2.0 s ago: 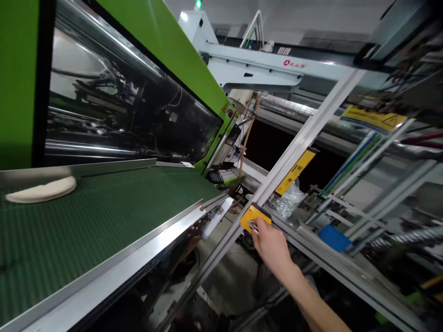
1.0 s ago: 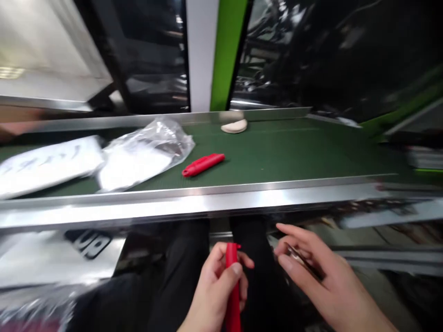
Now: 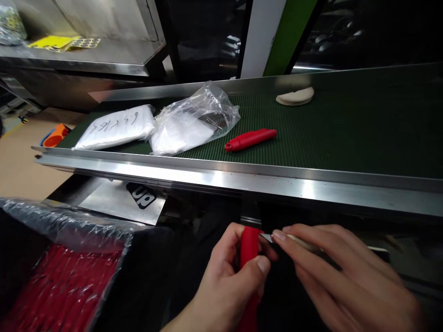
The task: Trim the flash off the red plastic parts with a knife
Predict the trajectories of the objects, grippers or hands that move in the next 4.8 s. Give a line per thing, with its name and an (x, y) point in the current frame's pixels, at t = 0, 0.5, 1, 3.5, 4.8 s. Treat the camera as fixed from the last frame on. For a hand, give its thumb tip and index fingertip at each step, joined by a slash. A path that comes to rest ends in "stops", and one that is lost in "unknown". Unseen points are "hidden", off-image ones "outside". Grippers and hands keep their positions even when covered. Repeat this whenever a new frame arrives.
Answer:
red plastic handle shell: (249, 277) (248, 285) (252, 284) (252, 313) (237, 239)
craft knife with pale handle: (305, 246) (305, 253) (304, 251) hidden (278, 273)
left hand: (273, 258)/(265, 254) (267, 262)/(270, 261) (269, 258)/(271, 254) (265, 269)/(303, 303) (229, 206)/(243, 200)
right hand: (303, 252)/(278, 233) (311, 272)/(287, 252) (311, 273)/(287, 253) unknown

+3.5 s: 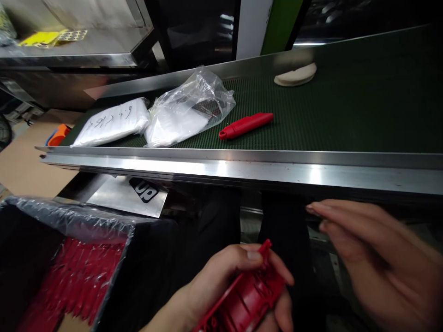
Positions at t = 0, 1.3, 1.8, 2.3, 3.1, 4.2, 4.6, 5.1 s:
red plastic handle shell: (244, 297) (232, 227) (233, 224) (237, 217) (303, 131) stops
red plastic handle shell: (246, 125) (246, 125) (246, 125) (246, 125) (259, 118) (233, 261) (231, 265) (231, 266)
craft knife with pale handle: hidden (270, 259) (263, 265) hidden hidden (258, 218) (251, 221) (251, 221)
left hand: (256, 255)/(294, 287) (222, 194)/(237, 188) (221, 191)/(238, 184) (230, 177)/(250, 167) (258, 123)/(265, 99) (232, 228)/(243, 223) (224, 230)/(239, 227) (225, 231)/(240, 228)

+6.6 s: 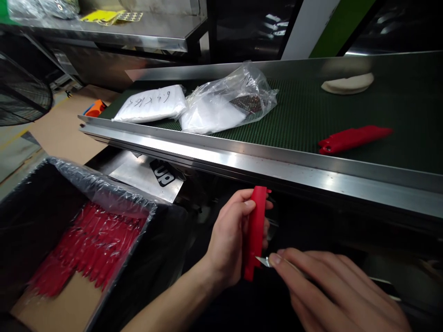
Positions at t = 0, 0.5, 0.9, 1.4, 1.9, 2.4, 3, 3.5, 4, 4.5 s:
red plastic handle shell: (255, 232) (258, 229) (264, 235) (261, 251) (267, 262) (264, 267) (263, 270) (265, 274) (268, 282) (266, 280)
craft knife with pale handle: (291, 268) (310, 261) (311, 272) (292, 220) (314, 209) (298, 229) (298, 232) (302, 234) (350, 239) (364, 244)
left hand: (254, 202)/(265, 200) (254, 198)/(265, 197) (287, 225)/(274, 210) (286, 227)/(274, 225) (295, 240)/(284, 238) (291, 236)/(287, 237) (291, 240)/(288, 239) (293, 246)/(292, 245) (275, 235)/(314, 275) (266, 234)/(311, 318)
right hand: (296, 279)/(272, 263) (310, 270)/(299, 251) (271, 257)/(268, 266) (313, 242)/(298, 223) (325, 234)/(311, 213) (318, 251)/(301, 231) (321, 257)/(304, 234) (324, 253)/(307, 232) (330, 260)/(304, 242) (329, 262)/(297, 239)

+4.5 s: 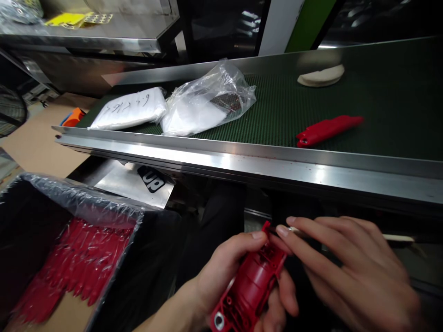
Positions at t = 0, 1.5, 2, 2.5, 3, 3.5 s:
red plastic handle shell: (251, 281) (234, 235) (212, 231) (192, 228) (208, 247) (224, 247)
craft knife with pale handle: (339, 235) (437, 90) (326, 108) (326, 108) hidden hidden
small clear plastic sleeve: hidden hidden hidden (199, 122) (228, 205) (251, 235)
left hand: (251, 233)/(292, 317) (236, 202)/(247, 215) unknown
right hand: (311, 256)/(278, 236) (421, 107)/(410, 92) (207, 119)/(210, 121) (196, 112)/(208, 126) (233, 220)/(232, 222) (257, 230)/(260, 231)

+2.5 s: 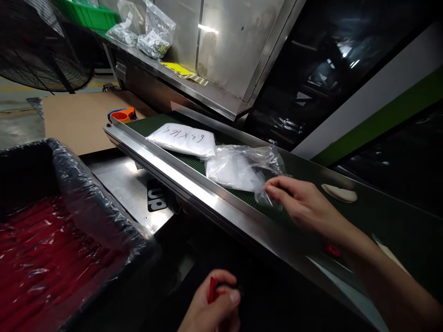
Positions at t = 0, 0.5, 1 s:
red plastic handle shell: (213, 293) outside outside
small clear plastic sleeve: (263, 192) (263, 286) outside
left hand: (241, 284)/(237, 284) (258, 309)/(240, 292) (278, 331)/(260, 303)
right hand: (268, 186)/(266, 197) (272, 312)/(269, 314) outside

